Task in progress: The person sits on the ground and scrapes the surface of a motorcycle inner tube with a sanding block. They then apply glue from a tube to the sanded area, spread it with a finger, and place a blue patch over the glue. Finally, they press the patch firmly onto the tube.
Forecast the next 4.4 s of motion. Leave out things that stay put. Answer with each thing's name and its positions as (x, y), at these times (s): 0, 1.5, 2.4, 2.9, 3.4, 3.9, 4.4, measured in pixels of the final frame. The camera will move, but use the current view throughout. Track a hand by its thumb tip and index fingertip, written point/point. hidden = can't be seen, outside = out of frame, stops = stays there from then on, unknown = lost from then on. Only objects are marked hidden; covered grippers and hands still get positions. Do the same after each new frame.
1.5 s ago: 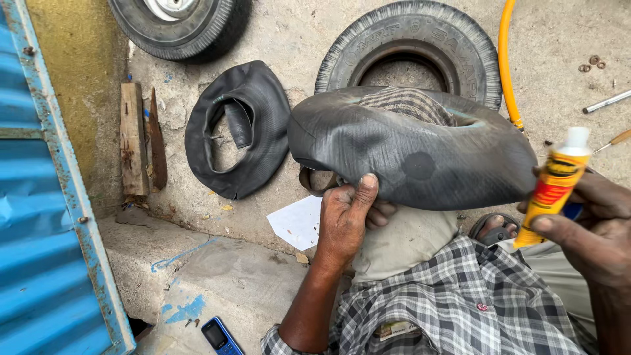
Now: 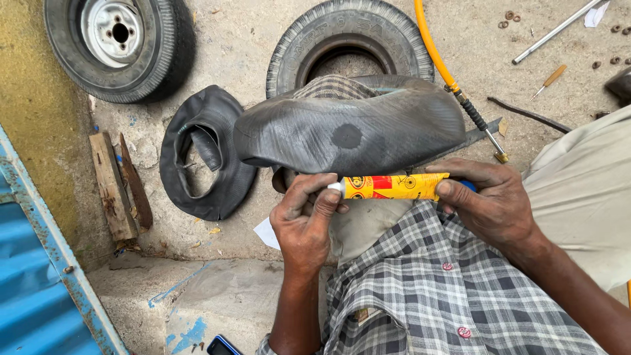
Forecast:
yellow glue tube: (392, 186) (395, 138) (398, 118) (395, 111) (388, 110) stops
small white glue cap: (334, 188) (343, 167) (344, 149) (339, 147) (338, 147) (335, 147) (333, 145)
round blue patch: (468, 186) (450, 139) (461, 115) (455, 106) (451, 102) (449, 101) (445, 101)
left hand: (337, 193)/(335, 179) (343, 174)/(337, 161) (346, 156)/(336, 141) (347, 157)/(332, 138) (342, 153)/(332, 140) stops
right hand: (451, 188)/(435, 172) (444, 108)/(427, 104) (445, 80)/(433, 85) (438, 69)/(427, 72) (431, 65)/(420, 71) (429, 66)/(418, 72) (426, 65)/(416, 71)

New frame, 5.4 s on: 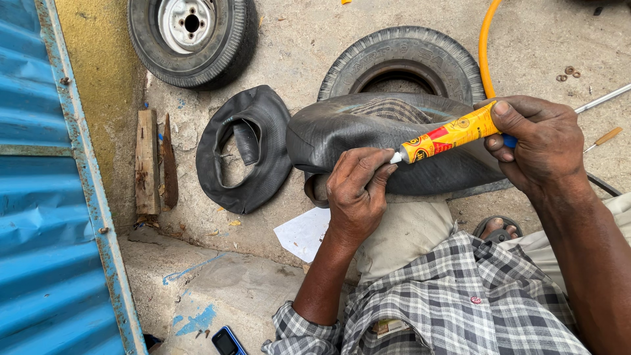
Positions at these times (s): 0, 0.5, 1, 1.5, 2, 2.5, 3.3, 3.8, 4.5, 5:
yellow glue tube: (450, 135) (449, 134) (456, 131) (464, 125) (457, 126) (456, 127) (451, 126) (445, 140) (481, 117) (449, 130)
round blue patch: (510, 141) (508, 142) (514, 139) hidden hidden hidden hidden hidden (552, 126) (509, 140)
left hand: (395, 166)/(392, 152) (398, 164)/(392, 152) (394, 160)/(391, 151) (386, 157)/(385, 149) (386, 157)/(384, 151) (387, 157)/(384, 150) (385, 157)/(384, 149) (386, 156)/(384, 150) (377, 156)/(382, 151) (382, 158)/(382, 153)
right hand: (499, 105)/(484, 109) (497, 103)/(482, 108) (506, 101)/(492, 107) (512, 87)/(504, 90) (503, 87)/(496, 89) (502, 89)/(497, 93) (496, 89)/(492, 91) (482, 113)/(482, 104) (539, 80)/(523, 85) (499, 101)/(488, 100)

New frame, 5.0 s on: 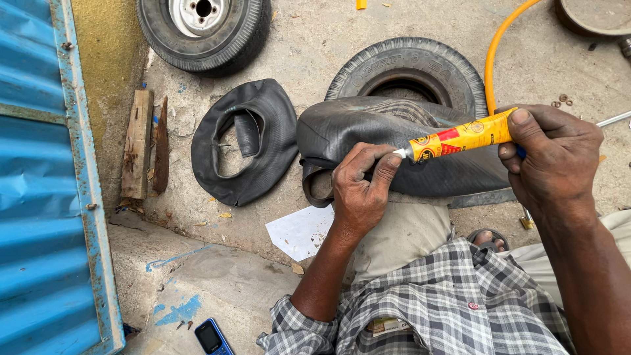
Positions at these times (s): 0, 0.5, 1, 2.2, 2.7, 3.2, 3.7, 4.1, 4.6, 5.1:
black inner tube with sanded spot: (401, 137) (401, 137) (401, 137) (401, 137) (401, 137) (401, 137) (401, 137) (401, 137) (401, 137) (384, 137)
yellow glue tube: (462, 137) (459, 140) (463, 140) (472, 137) (468, 137) (468, 135) (466, 136) (464, 134) (521, 132) (623, 276)
small white glue cap: (399, 154) (398, 154) (397, 154) (404, 151) (402, 151) (405, 149) (405, 150) (399, 150) (443, 141) hidden
round blue patch: (521, 152) (519, 157) (525, 161) (536, 158) (531, 157) (531, 155) (527, 156) (532, 148) (581, 165) outside
left hand: (398, 156)/(397, 152) (401, 162)/(397, 148) (397, 160)/(395, 147) (397, 158)/(393, 144) (401, 153)/(392, 139) (401, 152)/(398, 153) (399, 149)/(399, 150) (402, 153)/(401, 147) (389, 180)/(385, 166) (352, 178)/(323, 171)
right hand: (515, 113)/(503, 112) (515, 120)/(503, 119) (523, 114)/(508, 118) (537, 111)/(519, 118) (530, 115)/(514, 121) (531, 113)/(516, 118) (523, 113)/(509, 118) (530, 105)/(517, 110) (563, 137)/(549, 138) outside

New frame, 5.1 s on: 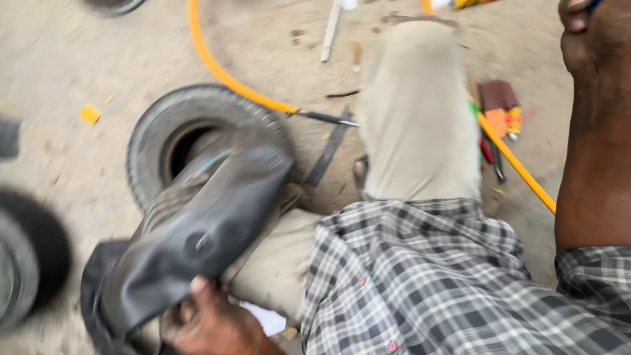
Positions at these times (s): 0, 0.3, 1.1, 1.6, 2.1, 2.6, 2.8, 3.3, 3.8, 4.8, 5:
black inner tube with sanded spot: (202, 227) (230, 210) (129, 297) (104, 308) (95, 317) (101, 313) (106, 308) (105, 314) (106, 311) (108, 311) (111, 312)
yellow glue tube: (419, 142) (501, 144) hidden hidden hidden hidden hidden hidden hidden hidden hidden
left hand: (205, 289)/(184, 305) (181, 282)/(189, 253) (190, 280)/(216, 239) (191, 276)/(214, 240) (185, 278)/(210, 239) (188, 275)/(214, 241) (188, 272)/(212, 240) (187, 276)/(209, 239) (190, 274)/(211, 237) stops
right hand: (606, 10)/(603, 13) (514, 119)/(512, 114) (263, 235)/(232, 225) (242, 258)/(203, 244) (239, 257)/(204, 243) (240, 258)/(206, 242) (235, 259)/(203, 243) (232, 260)/(199, 242) (240, 254)/(209, 239) (233, 255)/(205, 242) (229, 254)/(200, 239)

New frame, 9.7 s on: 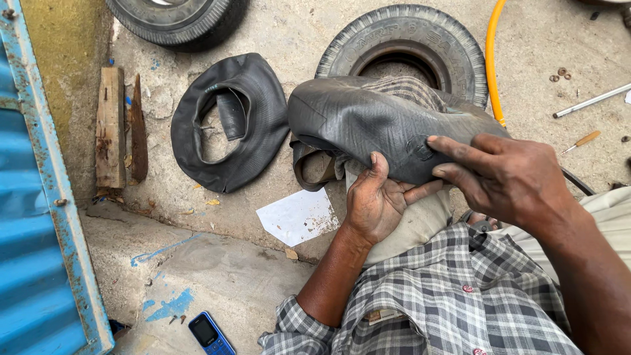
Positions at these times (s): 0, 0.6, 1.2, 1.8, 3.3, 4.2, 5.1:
black inner tube with sanded spot: (398, 130) (400, 130) (402, 130) (403, 132) (404, 137) (455, 145) (455, 145)
left hand: (374, 153)/(416, 146) (374, 153)/(412, 145) (376, 151)/(417, 150) (377, 153)/(414, 146) (368, 157)/(401, 152) (570, 217)/(577, 202) (536, 201)/(534, 189)
right hand: (440, 178)/(435, 145) (434, 190)/(424, 154) (429, 186)/(422, 152) (426, 171)/(421, 137) (562, 144)/(559, 131) outside/(588, 155) (550, 221)/(548, 202)

